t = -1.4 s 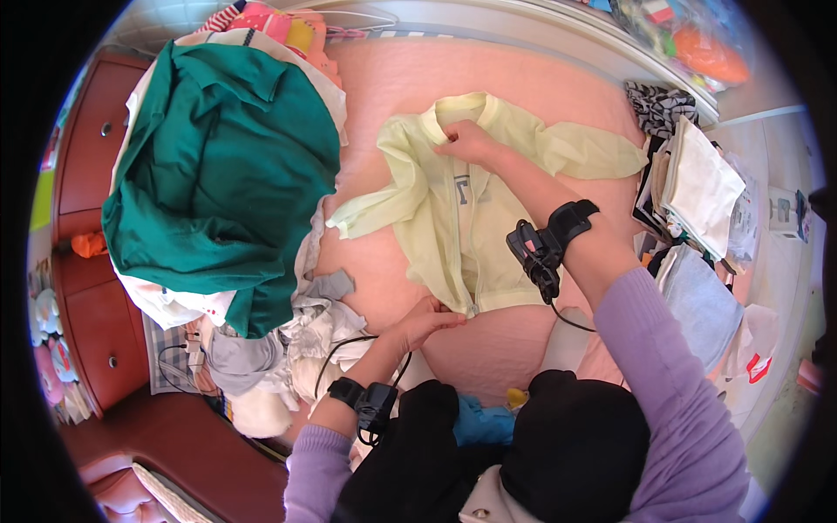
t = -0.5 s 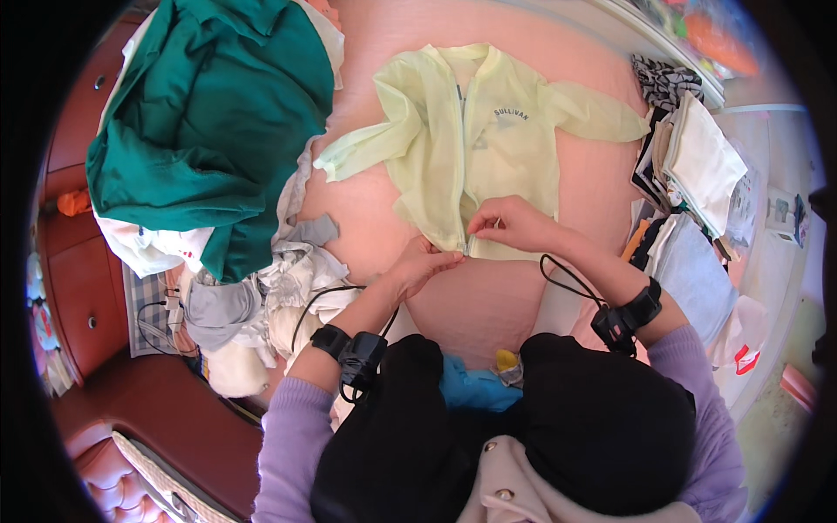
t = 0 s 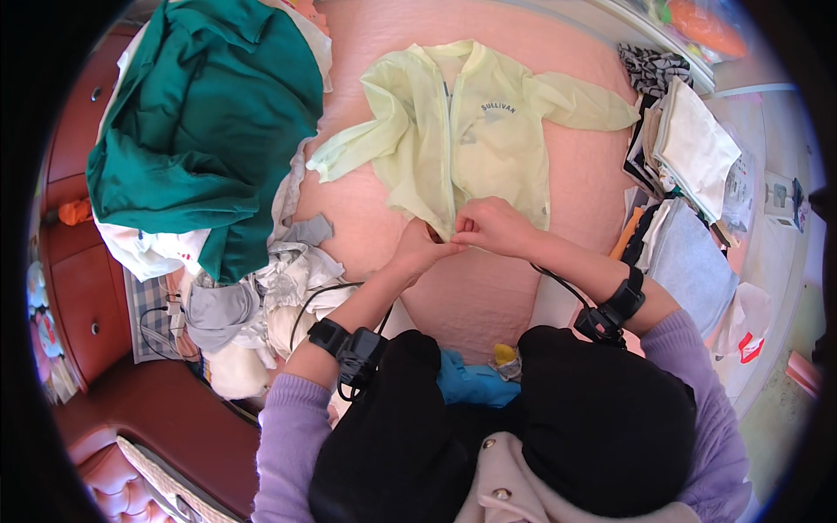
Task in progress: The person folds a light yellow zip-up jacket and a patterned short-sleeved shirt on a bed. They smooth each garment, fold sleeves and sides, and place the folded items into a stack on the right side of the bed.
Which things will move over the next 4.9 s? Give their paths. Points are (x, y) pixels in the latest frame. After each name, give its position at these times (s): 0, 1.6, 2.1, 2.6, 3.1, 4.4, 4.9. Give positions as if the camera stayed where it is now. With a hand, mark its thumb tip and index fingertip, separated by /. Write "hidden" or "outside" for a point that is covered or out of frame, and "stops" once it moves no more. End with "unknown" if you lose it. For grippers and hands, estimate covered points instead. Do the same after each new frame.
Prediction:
light yellow zip-up jacket: (460, 141) (460, 142) (461, 143) (461, 144) (460, 141) (460, 159) (459, 149)
left hand: (461, 249)/(459, 225) (457, 243)/(456, 240) (457, 239)/(455, 240) (454, 235)/(449, 238) (448, 228)/(439, 230) (460, 264)/(460, 226) (423, 235)/(425, 206)
right hand: (461, 240)/(467, 232) (457, 238)/(458, 232) (459, 234)/(458, 231) (463, 227)/(460, 223) (456, 215)/(455, 213) (466, 66)/(468, 63) (517, 247)/(515, 233)

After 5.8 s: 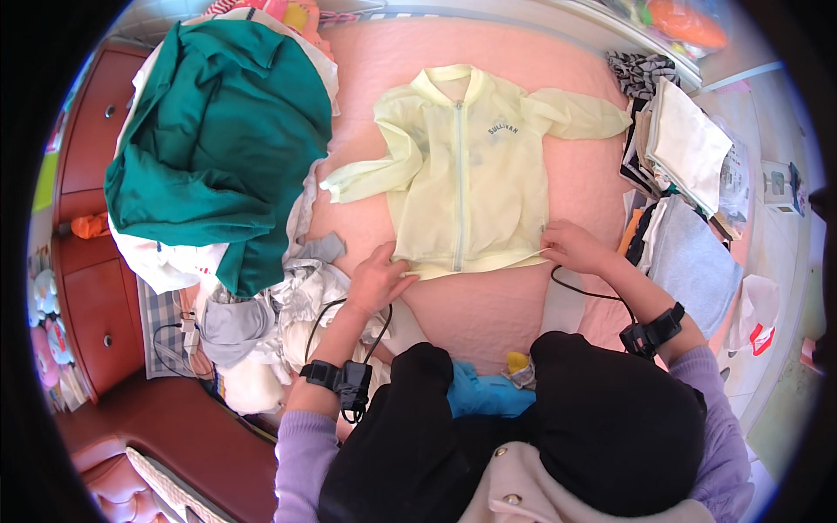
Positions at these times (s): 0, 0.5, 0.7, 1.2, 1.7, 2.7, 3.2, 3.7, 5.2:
light yellow zip-up jacket: (466, 175) (466, 170) (466, 167) (464, 133) (464, 108) (477, 162) (479, 176) (478, 174) (472, 172)
left hand: (411, 276)/(406, 267) (396, 259)/(390, 231) (388, 251)/(385, 231) (302, 188)/(306, 173) (279, 94)/(287, 93) (417, 282)/(416, 279) (383, 210)/(382, 206) (336, 207)/(315, 183) (339, 232)/(324, 212)
right hand: (547, 254)/(546, 249) (556, 219)/(550, 215) (558, 212)/(547, 204) (605, 165)/(602, 150) (629, 73)/(621, 66) (577, 238)/(571, 235) (580, 233)/(569, 218) (574, 100)/(580, 91) (495, 186)/(477, 150)

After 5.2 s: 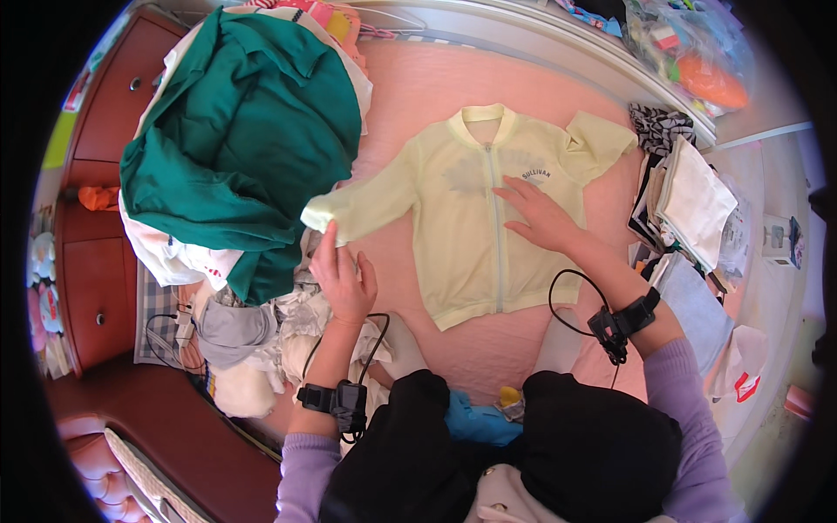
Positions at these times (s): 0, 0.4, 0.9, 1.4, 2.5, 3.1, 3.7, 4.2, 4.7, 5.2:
light yellow zip-up jacket: (493, 213) (489, 210) (494, 207) (492, 204) (480, 225) (495, 204) (499, 218) (488, 241) (504, 218) (512, 211)
left hand: (357, 254)/(345, 233) (360, 282)/(365, 271) (339, 248)/(336, 247) (307, 226)/(297, 232) (300, 262)/(300, 265) (286, 226)/(296, 222) (347, 236)/(351, 210) (429, 228)/(426, 158) (440, 304)/(419, 272) (500, 306)/(494, 272)
right hand: (510, 227)/(497, 190) (496, 262)/(470, 240) (499, 261)/(472, 240) (488, 251)/(466, 229) (420, 189)/(414, 154) (412, 207)/(412, 166) (416, 175)/(401, 140) (417, 191)/(408, 172) (550, 142)/(535, 135) (617, 134)/(608, 126)

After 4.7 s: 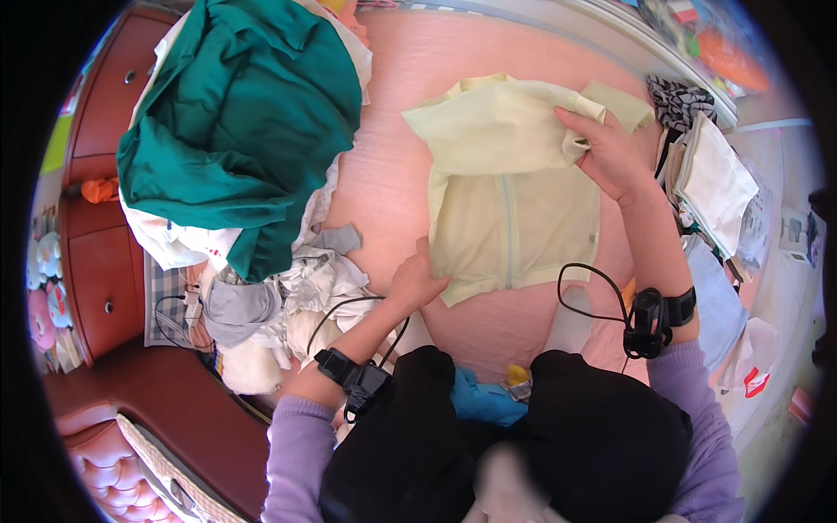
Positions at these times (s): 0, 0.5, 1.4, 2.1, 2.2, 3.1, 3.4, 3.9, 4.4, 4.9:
light yellow zip-up jacket: (513, 190) (522, 182) (524, 182) (519, 181) (521, 180) (516, 177) (518, 178) (515, 180) (510, 183) (497, 196)
left hand: (447, 278)/(425, 245) (508, 282)/(503, 246) (456, 137)/(462, 137) (455, 139)/(451, 130) (460, 155)/(453, 144) (487, 235)/(476, 226) (486, 238)/(476, 228) (490, 242)/(476, 234) (490, 259)/(473, 249) (454, 233)/(445, 220)
right hand: (560, 108)/(545, 101) (634, 104)/(624, 96) (543, 251)/(512, 225) (505, 287)/(487, 276) (502, 228)/(486, 216) (448, 101)/(459, 110) (457, 94)/(458, 93) (450, 112)/(451, 93) (454, 108)/(447, 82) (496, 186)/(483, 161)

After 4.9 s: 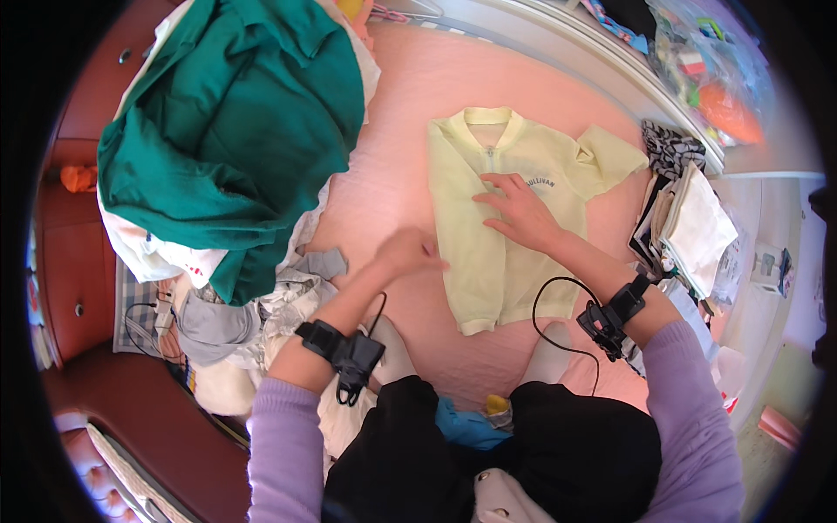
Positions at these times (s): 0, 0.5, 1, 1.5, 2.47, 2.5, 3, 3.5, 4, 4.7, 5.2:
light yellow zip-up jacket: (487, 230) (480, 233) (480, 230) (505, 218) (527, 229) (527, 228) (535, 229) (533, 234) (516, 236) (494, 220) (488, 217)
left hand: (442, 265)/(433, 250) (429, 140)/(430, 136) (453, 169)/(447, 154) (465, 191)/(467, 149) (540, 192)/(554, 156) (540, 191)/(554, 155) (592, 133)/(590, 155) (609, 162)/(630, 167) (601, 131)/(621, 142) (396, 127)/(406, 142) (438, 143)/(437, 131)
right hand: (489, 222)/(479, 196) (476, 212)/(490, 209) (494, 214)/(498, 204) (495, 296)/(485, 289) (685, 179)/(669, 162) (691, 183)/(675, 165) (649, 193)/(645, 164) (592, 237)/(599, 221) (551, 281)/(568, 260) (504, 320)/(493, 274) (535, 215)/(532, 208)

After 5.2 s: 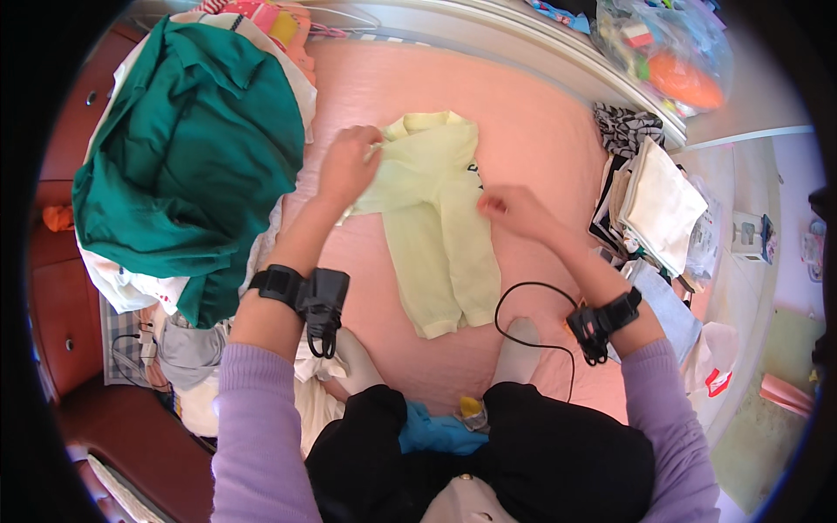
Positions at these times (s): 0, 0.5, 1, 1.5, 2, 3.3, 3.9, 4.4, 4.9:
left hand: (378, 153)/(376, 141) (470, 301)/(493, 273) (448, 275)/(458, 259) (315, 203)/(311, 194) (300, 212)/(296, 219) (310, 208)/(309, 203) (304, 215)/(299, 220) (307, 217)/(296, 215) (390, 266)/(398, 229)
right hand: (484, 212)/(481, 205) (470, 123)/(468, 122) (470, 140)/(469, 128) (452, 183)/(440, 162) (455, 189)/(438, 169) (457, 172)/(447, 152) (446, 177)/(440, 148) (433, 175)/(430, 146) (437, 182)/(437, 147)

